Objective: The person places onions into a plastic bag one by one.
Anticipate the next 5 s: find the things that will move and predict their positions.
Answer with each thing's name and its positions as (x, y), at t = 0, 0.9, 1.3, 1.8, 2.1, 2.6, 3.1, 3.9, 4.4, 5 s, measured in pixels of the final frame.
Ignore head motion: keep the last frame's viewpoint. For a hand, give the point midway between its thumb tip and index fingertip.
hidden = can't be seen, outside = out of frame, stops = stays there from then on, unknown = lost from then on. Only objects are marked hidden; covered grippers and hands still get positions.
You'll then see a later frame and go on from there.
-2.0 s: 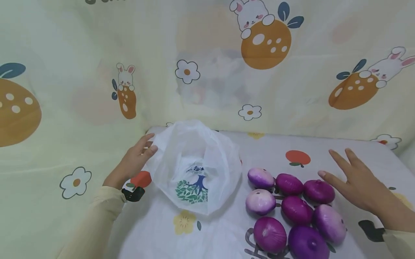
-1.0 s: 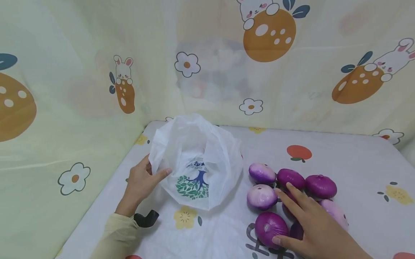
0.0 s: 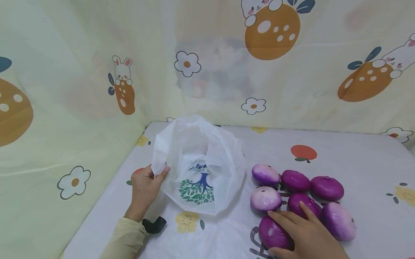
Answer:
white plastic bag with tree print: (199, 164) (200, 164) (200, 164) (200, 164) (200, 164) (199, 160) (199, 157) (199, 154) stops
round magenta onion: (275, 232) (274, 230) (269, 221) (242, 199) (232, 193) (215, 183) (205, 177) (194, 174) (191, 176) (190, 181)
right hand: (271, 228) (272, 227) (266, 216) (241, 196) (231, 190) (216, 180) (207, 173) (196, 170) (194, 172) (193, 176)

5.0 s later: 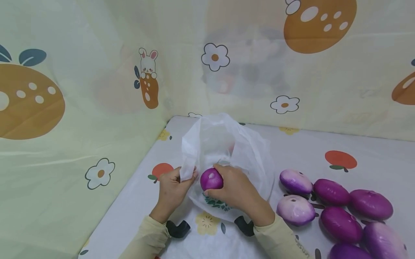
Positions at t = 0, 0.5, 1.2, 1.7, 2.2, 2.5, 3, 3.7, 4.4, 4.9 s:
white plastic bag with tree print: (225, 155) (225, 157) (225, 158) (225, 157) (225, 157) (225, 157) (225, 157) (225, 158) (227, 164) (227, 166)
round magenta onion: (211, 181) (210, 183) (211, 184) (211, 185) (212, 185) (211, 185) (211, 185) (212, 186) (226, 195) (226, 195)
right hand: (216, 177) (215, 181) (216, 181) (217, 183) (217, 183) (216, 184) (216, 184) (220, 179) (259, 182) (285, 189)

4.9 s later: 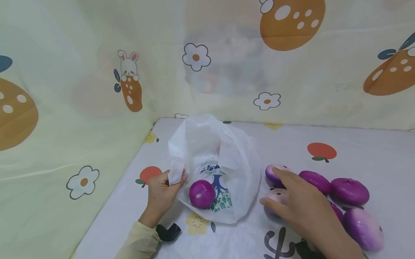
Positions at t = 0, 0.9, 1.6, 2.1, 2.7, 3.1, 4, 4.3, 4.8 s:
pale pink-white onion: (277, 200) (278, 203) (277, 204) (277, 203) (278, 202) (278, 200) (268, 185) (258, 179) (243, 173)
right hand: (270, 184) (277, 196) (278, 198) (278, 198) (278, 197) (278, 195) (269, 184) (260, 180) (245, 175)

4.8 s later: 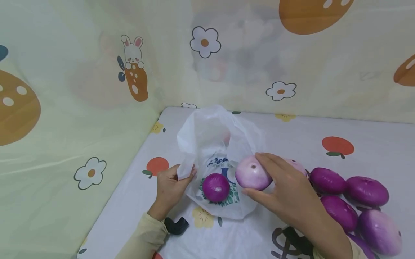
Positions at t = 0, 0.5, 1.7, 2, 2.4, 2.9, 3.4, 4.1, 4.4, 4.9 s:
white plastic bag with tree print: (219, 158) (218, 148) (219, 140) (219, 140) (219, 141) (219, 141) (219, 141) stops
pale pink-white onion: (253, 173) (235, 168) (209, 166) (208, 166) (209, 165) (211, 162) (213, 161) (210, 166) stops
right hand: (255, 173) (238, 166) (213, 164) (212, 163) (214, 163) (215, 161) (217, 160) stops

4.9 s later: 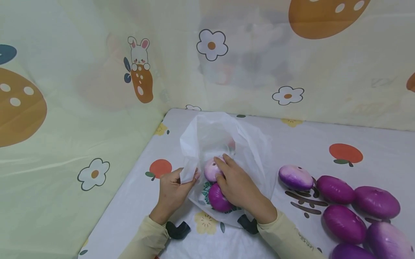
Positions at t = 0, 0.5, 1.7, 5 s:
large dark violet onion: (352, 253) (352, 253) (352, 253) (347, 258)
right hand: (223, 165) (223, 165) (255, 178) outside

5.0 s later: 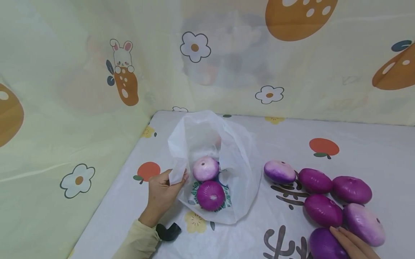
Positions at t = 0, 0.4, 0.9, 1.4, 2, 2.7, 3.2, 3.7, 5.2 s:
large dark violet onion: (327, 245) (326, 243) (322, 240) (316, 235) (308, 230) (288, 217) (271, 207) (258, 199) (210, 183)
right hand: (329, 250) (323, 244) (316, 236) (308, 229) (299, 223) (283, 213) (266, 202) (255, 197) (211, 179)

